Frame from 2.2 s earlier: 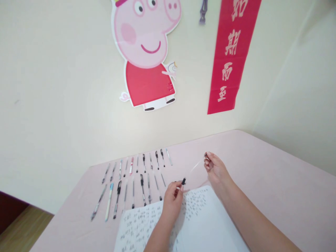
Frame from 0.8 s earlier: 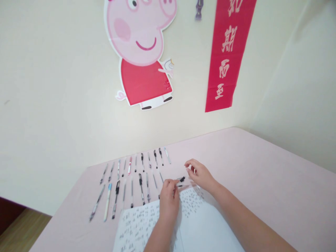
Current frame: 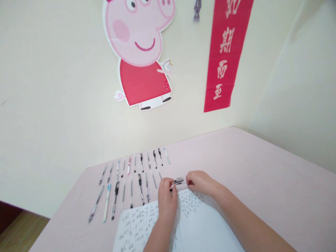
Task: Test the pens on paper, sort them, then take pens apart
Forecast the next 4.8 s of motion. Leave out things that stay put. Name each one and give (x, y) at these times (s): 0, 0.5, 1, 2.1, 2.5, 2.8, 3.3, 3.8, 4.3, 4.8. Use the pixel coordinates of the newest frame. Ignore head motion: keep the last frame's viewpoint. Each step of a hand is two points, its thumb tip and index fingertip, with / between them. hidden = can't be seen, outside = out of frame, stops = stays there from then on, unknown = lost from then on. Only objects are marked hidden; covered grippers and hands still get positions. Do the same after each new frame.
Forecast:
clear pen barrel with black grip: (175, 184) (176, 188) (178, 187) (178, 187) (178, 187) (178, 187) (176, 187) (176, 181) (194, 151) (197, 140)
left hand: (174, 186)/(175, 184) (167, 181)/(165, 178) (167, 181)/(164, 177) (168, 182)/(166, 177) (168, 181)/(166, 177) (168, 181)/(165, 176) (168, 181)/(165, 176) (168, 182)/(165, 177) (172, 182)/(169, 177) (173, 183)/(171, 178)
right hand: (191, 185)/(189, 187) (177, 187)/(173, 185) (183, 182)/(180, 184) (182, 189)/(175, 185) (185, 178)/(182, 177) (182, 181)/(177, 176) (184, 189)/(175, 183) (183, 183)/(173, 180) (200, 155)/(192, 150) (201, 144)/(197, 139)

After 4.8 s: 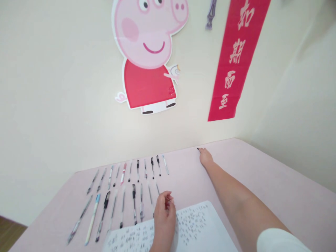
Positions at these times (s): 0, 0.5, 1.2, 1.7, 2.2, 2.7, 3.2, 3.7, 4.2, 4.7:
white pen: (166, 165) (166, 165) (166, 165) (166, 165) (166, 165) (166, 165) (166, 165) (166, 165) (167, 169) (165, 205)
light blue pen cap: (164, 159) (164, 159) (164, 159) (164, 159) (164, 159) (164, 159) (164, 159) (164, 159) (165, 164) (153, 191)
right hand: (203, 155)/(198, 148) (201, 152)/(199, 146) (209, 158)/(210, 155) (213, 161)/(212, 161) (209, 158)/(211, 159) (204, 155)/(207, 158) (204, 155)/(207, 156) (171, 167)/(174, 166) (172, 176)/(172, 179) (174, 211)/(178, 217)

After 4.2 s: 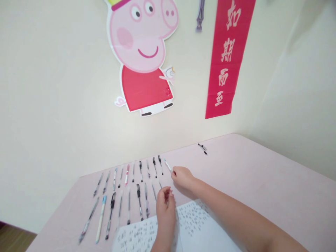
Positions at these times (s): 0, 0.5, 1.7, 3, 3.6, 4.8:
white pen: (169, 167) (169, 201) (184, 218) (180, 211) stops
light blue pen cap: (166, 162) (156, 188) (181, 178) hidden hidden hidden
right hand: (174, 173)/(174, 176) (177, 205)/(181, 210) (180, 178)/(177, 181) (177, 186)/(181, 188) (177, 186)/(180, 188) (177, 184)/(177, 188)

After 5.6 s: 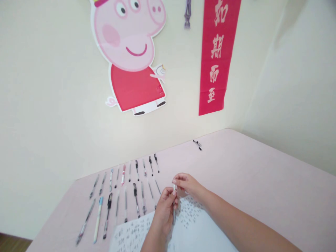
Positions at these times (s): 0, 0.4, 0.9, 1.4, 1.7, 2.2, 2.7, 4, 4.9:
white pen: (174, 204) (175, 203) (174, 203) (177, 203) (178, 208) (175, 202) (173, 201) (172, 188) (177, 189)
black ink refill: hidden hidden hidden (179, 176) (191, 165) (184, 179) hidden hidden (180, 187)
left hand: (176, 190)/(175, 194) (178, 191)/(176, 194) (175, 189)/(175, 191) (180, 192)/(180, 195) (182, 194)/(183, 198) (174, 190)/(177, 190) (173, 188)/(172, 188) (162, 187)/(157, 185) (162, 190)/(156, 186)
right hand: (172, 181)/(174, 183) (176, 175)/(175, 176) (174, 180)/(172, 181) (180, 169)/(181, 171) (194, 155)/(194, 157) (179, 179)/(177, 181) (174, 189)/(174, 191) (181, 191)/(177, 192) (185, 191)/(179, 183)

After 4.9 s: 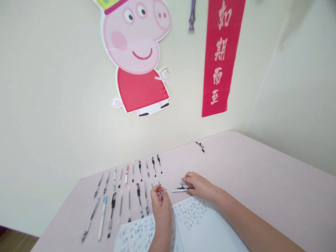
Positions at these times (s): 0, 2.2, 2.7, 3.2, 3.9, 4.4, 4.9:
white pen: (180, 190) (215, 152) (207, 144) stops
black ink refill: (183, 188) hidden hidden hidden (206, 143) stops
right hand: (188, 193)/(182, 184) (220, 159)/(215, 153) (211, 149)/(207, 145) (208, 147)/(205, 143) (209, 147)/(205, 141) (210, 147)/(206, 145) (210, 150)/(206, 144)

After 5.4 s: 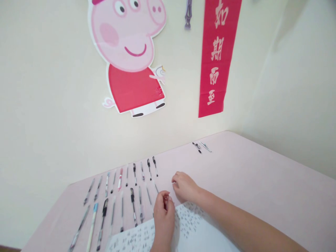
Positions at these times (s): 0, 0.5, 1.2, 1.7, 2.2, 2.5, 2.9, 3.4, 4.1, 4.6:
translucent gray pen with black end: (157, 189) (157, 189) (163, 188) (165, 206) (165, 216) (167, 217) (171, 223) (173, 222) (176, 215) (177, 214)
left hand: (171, 198)/(169, 195) (161, 195)/(158, 193) (159, 195)/(157, 192) (157, 194)/(160, 189) (159, 191)/(161, 191) (163, 192)/(165, 192) (170, 194)/(170, 197) (173, 195)/(173, 196) (176, 195)/(177, 198) (175, 195)/(178, 195)
right hand: (175, 183)/(173, 183) (162, 200)/(163, 197) (165, 195)/(168, 198) (171, 212)/(173, 214) (165, 200)/(172, 207) (167, 194)/(171, 201) (170, 189)/(165, 193) (172, 187)/(168, 194) (173, 185)/(172, 192) (174, 185)/(172, 192)

